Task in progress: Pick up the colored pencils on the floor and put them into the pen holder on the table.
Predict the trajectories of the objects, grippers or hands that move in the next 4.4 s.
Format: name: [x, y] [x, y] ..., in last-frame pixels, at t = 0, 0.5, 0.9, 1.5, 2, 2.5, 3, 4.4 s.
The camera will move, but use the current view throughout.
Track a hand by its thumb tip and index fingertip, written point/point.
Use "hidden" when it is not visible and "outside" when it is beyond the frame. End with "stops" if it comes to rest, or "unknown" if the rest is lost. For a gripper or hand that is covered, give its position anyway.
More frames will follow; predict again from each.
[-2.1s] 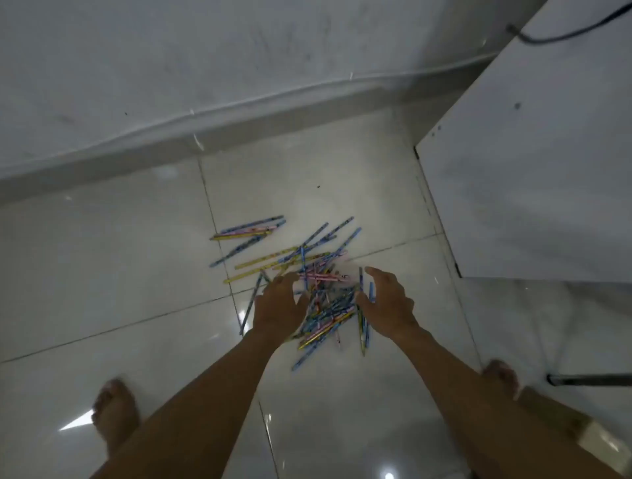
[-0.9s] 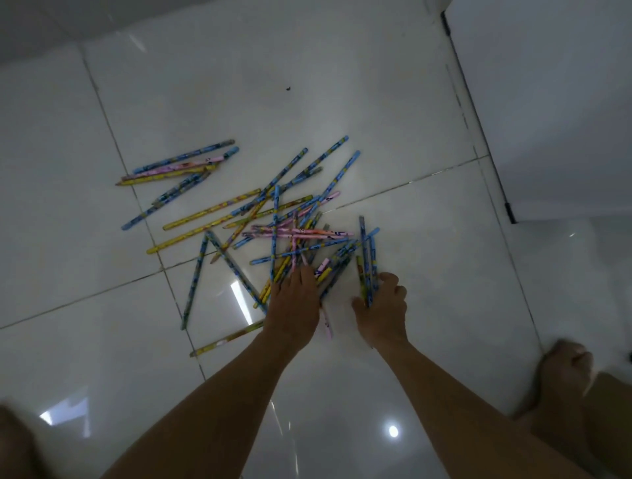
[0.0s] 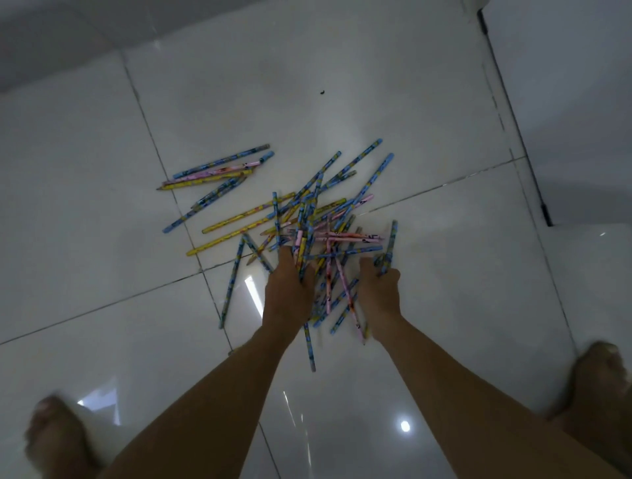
bunch of colored pencils: [299, 262] [278, 261] [284, 269] [274, 286] [241, 277] hidden hidden hidden
bunch of pink and blue pencils: [341, 240] [335, 239] [347, 251] [355, 255] [364, 268] hidden hidden hidden
left hand: [313, 260]/[301, 260] [285, 266]/[276, 257] [291, 270]/[286, 251] [289, 271]/[284, 276] [277, 238]/[269, 262] unknown
right hand: [365, 256]/[373, 271] [322, 220]/[365, 259] [339, 241]/[372, 259] [350, 250]/[353, 249] [343, 233]/[343, 238] unknown

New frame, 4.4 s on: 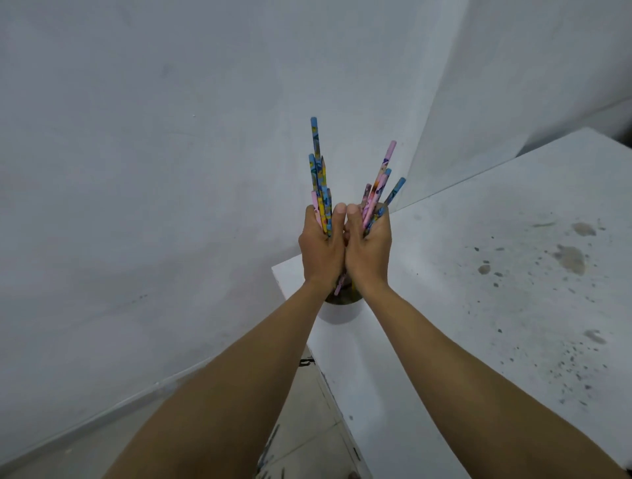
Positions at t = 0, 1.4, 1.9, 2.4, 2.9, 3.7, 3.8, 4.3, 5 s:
left hand: [340, 207]/[334, 211] [281, 325]/[286, 314] outside outside outside outside outside outside/[224, 465] outside/[236, 467]
right hand: [354, 204]/[358, 203] [294, 312]/[289, 291] outside outside outside outside outside outside outside

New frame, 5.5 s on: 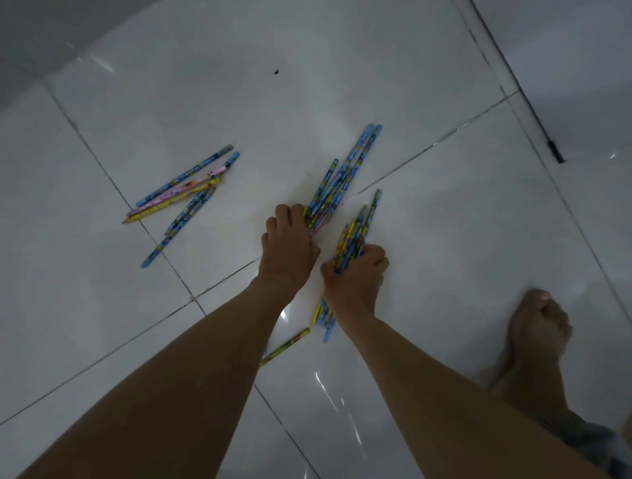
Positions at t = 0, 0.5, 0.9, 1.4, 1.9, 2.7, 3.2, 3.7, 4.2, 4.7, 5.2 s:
bunch of colored pencils: [306, 219] [307, 225] [306, 225] [298, 217] [157, 33] hidden hidden hidden hidden hidden hidden
bunch of blue and yellow pencils: [345, 262] [342, 264] [348, 261] [344, 260] [376, 204] hidden hidden hidden hidden hidden hidden
left hand: [308, 245]/[299, 215] [300, 247]/[300, 238] [302, 255]/[301, 246] [306, 223]/[304, 218] outside/[213, 109] unknown
right hand: [324, 264]/[358, 252] [328, 262]/[352, 254] [335, 261]/[355, 252] [333, 257]/[337, 260] [296, 152]/[290, 198] unknown

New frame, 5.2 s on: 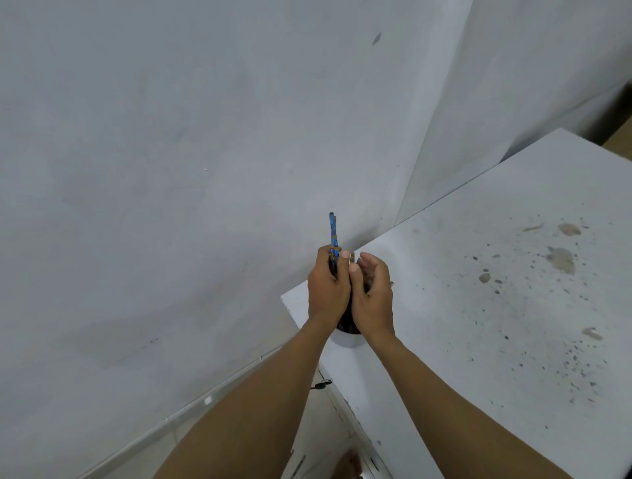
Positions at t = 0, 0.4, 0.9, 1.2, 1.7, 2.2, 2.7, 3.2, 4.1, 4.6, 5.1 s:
left hand: [345, 251]/[345, 259] [340, 260]/[333, 239] [285, 363]/[291, 357] outside outside outside outside outside outside outside outside
right hand: [354, 265]/[357, 255] [358, 267]/[363, 253] [316, 366]/[325, 337] outside outside outside outside outside outside outside outside

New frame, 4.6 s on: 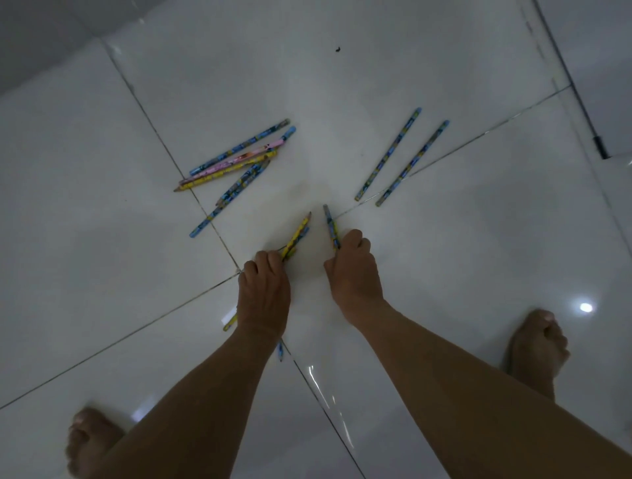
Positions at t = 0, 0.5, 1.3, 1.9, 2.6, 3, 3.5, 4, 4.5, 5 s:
bunch of colored pencils: [275, 272] [272, 245] [259, 186] [286, 207] [290, 208] [297, 237] hidden hidden hidden hidden
bunch of blue and yellow pencils: [339, 255] [352, 250] [396, 172] [382, 190] [380, 205] [381, 246] hidden hidden hidden hidden
left hand: [266, 275]/[271, 270] [264, 251]/[276, 228] [288, 178]/[244, 156] [300, 230]/[274, 205] [288, 229]/[289, 218] [312, 219]/[297, 233] unknown
right hand: [331, 257]/[348, 241] [349, 244]/[355, 235] [383, 169]/[412, 167] [369, 189]/[399, 184] [379, 214]/[386, 204] [370, 225]/[375, 239] unknown

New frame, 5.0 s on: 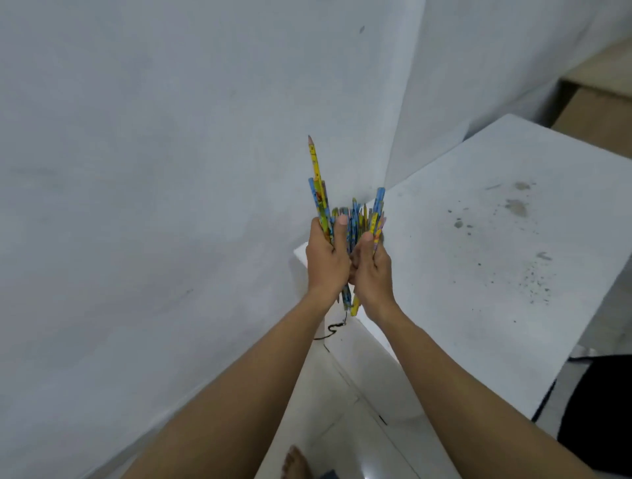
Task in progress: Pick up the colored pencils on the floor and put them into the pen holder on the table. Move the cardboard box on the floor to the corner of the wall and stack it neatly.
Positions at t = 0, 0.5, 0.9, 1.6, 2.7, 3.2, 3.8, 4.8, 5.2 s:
bunch of colored pencils: [329, 232] [349, 179] [354, 201] hidden hidden hidden hidden hidden hidden
bunch of blue and yellow pencils: [369, 252] [391, 189] [383, 204] hidden hidden hidden hidden hidden hidden
left hand: [342, 217]/[341, 229] [360, 164]/[358, 176] [363, 190]/[360, 199] [351, 195]/[348, 188] [354, 253]/[356, 245] [390, 379]/[393, 372] outside outside outside
right hand: [365, 231]/[348, 241] [386, 169]/[377, 184] [374, 192]/[371, 202] [370, 201]/[374, 192] [369, 253]/[371, 236] [407, 392]/[415, 365] outside outside outside

